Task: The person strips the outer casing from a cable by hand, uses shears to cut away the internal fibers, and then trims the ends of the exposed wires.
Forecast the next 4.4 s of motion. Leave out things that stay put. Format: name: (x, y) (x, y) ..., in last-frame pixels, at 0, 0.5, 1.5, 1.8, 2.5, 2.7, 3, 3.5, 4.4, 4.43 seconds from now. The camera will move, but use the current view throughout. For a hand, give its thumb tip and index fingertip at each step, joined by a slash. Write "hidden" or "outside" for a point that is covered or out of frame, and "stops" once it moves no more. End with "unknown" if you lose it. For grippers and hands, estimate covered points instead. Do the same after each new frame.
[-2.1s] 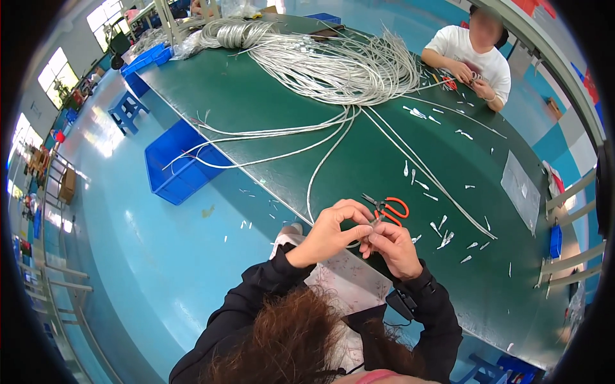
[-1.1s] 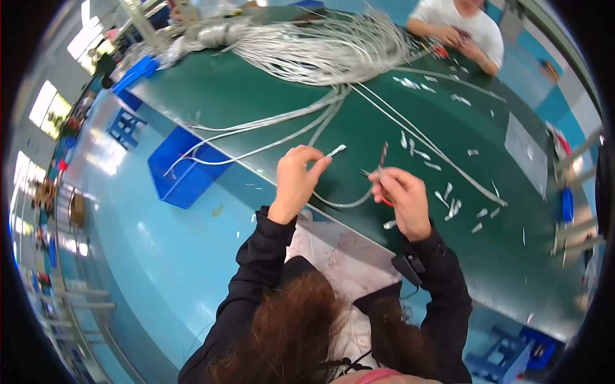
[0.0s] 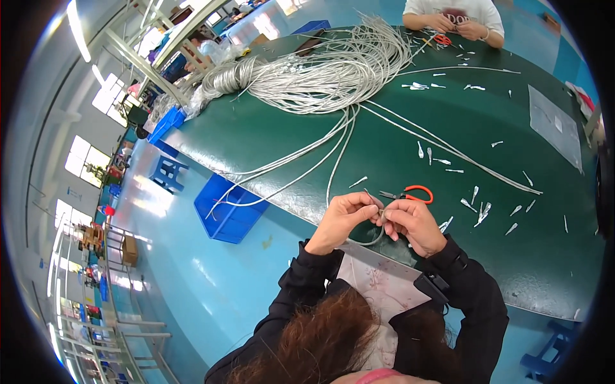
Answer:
silver braided cable: (332, 176) (343, 162) (342, 165) (336, 175) (338, 184) (339, 184) (339, 179) (326, 184) (323, 188) (323, 188)
left hand: (375, 210)/(377, 212) (373, 209)/(378, 211) (373, 212)/(379, 211) (378, 210)/(382, 210) (380, 206)/(384, 206) (380, 207)/(383, 209) (380, 205)/(380, 208) (379, 209)/(381, 208) (374, 202)/(375, 201) (373, 201)/(374, 200)

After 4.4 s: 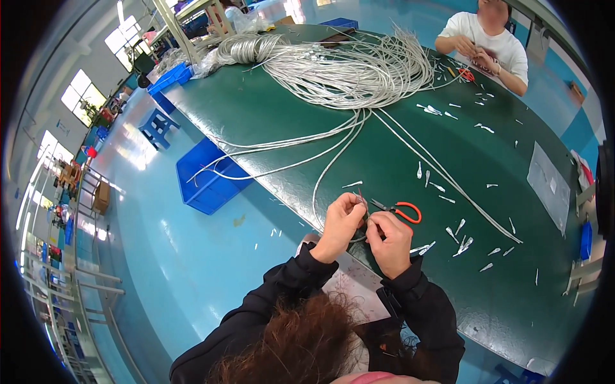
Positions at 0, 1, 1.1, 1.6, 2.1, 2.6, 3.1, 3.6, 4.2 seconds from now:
silver braided cable: (318, 180) (311, 185) (311, 184) (318, 174) (329, 178) (303, 161) (272, 141) (230, 143) hidden
left hand: (363, 206)/(364, 205) (368, 211)/(370, 211) (368, 210)/(369, 210) (350, 195)/(350, 197) (357, 234)/(358, 226) (287, 169)/(288, 166) (243, 107)/(245, 105) (132, 283)/(124, 288) (391, 153)/(394, 147)
right hand: (371, 224)/(371, 221) (375, 221)/(371, 219) (374, 222)/(371, 219) (375, 221)/(371, 218) (424, 201)/(415, 202) (429, 199)/(422, 203) (425, 198)/(419, 202) (424, 193)/(416, 198) (425, 209)/(420, 213)

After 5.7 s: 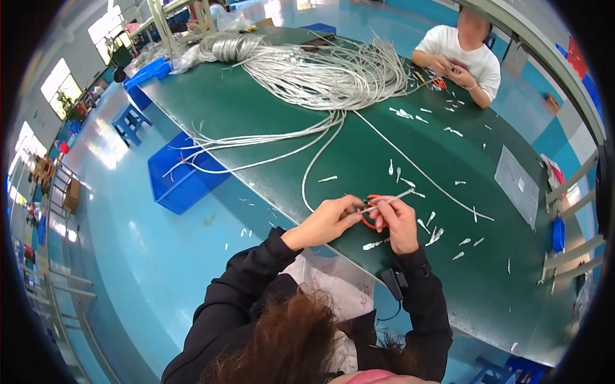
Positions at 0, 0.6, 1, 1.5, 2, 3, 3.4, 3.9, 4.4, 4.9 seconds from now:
silver braided cable: (306, 178) (292, 179) (289, 179) (307, 163) (318, 160) (305, 164) (320, 158) (324, 148) (329, 148) (328, 151)
left hand: (355, 214)/(357, 208) (360, 208)/(361, 207) (360, 208)/(361, 211) (350, 200)/(351, 205) (352, 195)/(353, 200) (351, 185)/(350, 176) (339, 185)/(338, 172) (333, 175)/(330, 162) (342, 184)/(338, 170) (334, 182)/(330, 171)
right hand: (379, 199)/(371, 198) (379, 195)/(368, 197) (379, 195)/(367, 196) (368, 189)/(357, 193) (366, 187)/(355, 192) (365, 190)/(357, 195) (352, 194)/(347, 199) (350, 194)/(347, 198) (347, 194)/(341, 201) (347, 200)/(342, 209)

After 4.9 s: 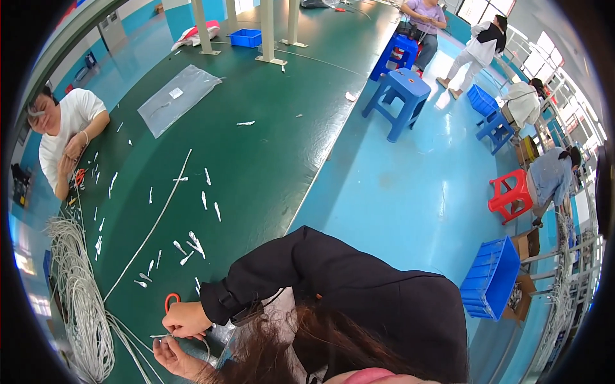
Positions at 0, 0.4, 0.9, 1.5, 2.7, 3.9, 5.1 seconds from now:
silver braided cable: (140, 343) (141, 346) (164, 366) (166, 366) (166, 366) (168, 367) (172, 368)
left hand: (165, 339)/(157, 339) (172, 338)/(162, 338) (177, 334)/(165, 335) (178, 329)/(162, 331) (181, 328)/(161, 332) (178, 333)/(163, 332) (180, 323)/(167, 324)
right hand: (177, 332)/(187, 336) (177, 329)/(184, 331) (180, 324)/(182, 324) (180, 323)/(183, 324) (179, 322)/(183, 322) (184, 327)/(186, 327) (178, 317)/(180, 317)

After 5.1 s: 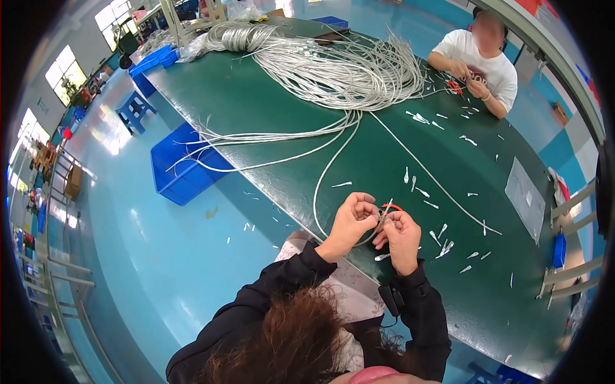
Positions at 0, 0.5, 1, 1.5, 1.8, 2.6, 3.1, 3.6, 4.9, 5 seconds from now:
silver braided cable: (318, 184) (317, 185) (316, 187) (321, 180) (312, 185) (310, 196) (307, 176) (315, 181) stops

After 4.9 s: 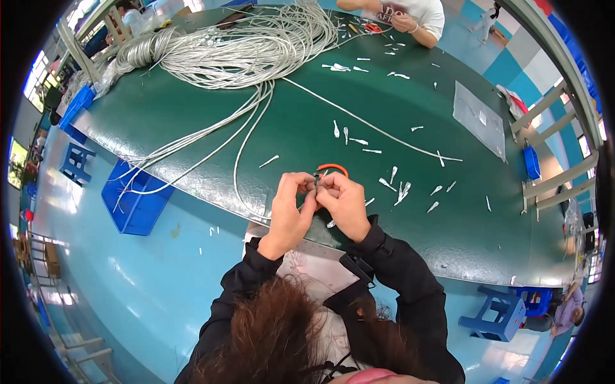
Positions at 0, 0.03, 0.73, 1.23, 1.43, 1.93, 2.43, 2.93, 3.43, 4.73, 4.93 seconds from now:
left hand: (312, 192)/(308, 177) (312, 193)/(309, 178) (312, 191)/(305, 175) (309, 188)/(306, 177) (310, 187)/(309, 178) (294, 182)/(289, 166) (310, 188)/(307, 166) (308, 184)/(297, 164) (311, 185)/(303, 167) (308, 182)/(297, 160) (310, 184)/(299, 161)
right hand: (318, 188)/(317, 190) (319, 187)/(318, 189) (319, 189)/(318, 190) (320, 186)/(319, 185) (320, 188)/(317, 188) (326, 178)/(322, 178) (318, 187)/(316, 188) (317, 186)/(316, 187) (320, 186)/(319, 185) (324, 181)/(322, 181) (324, 183)/(322, 182)

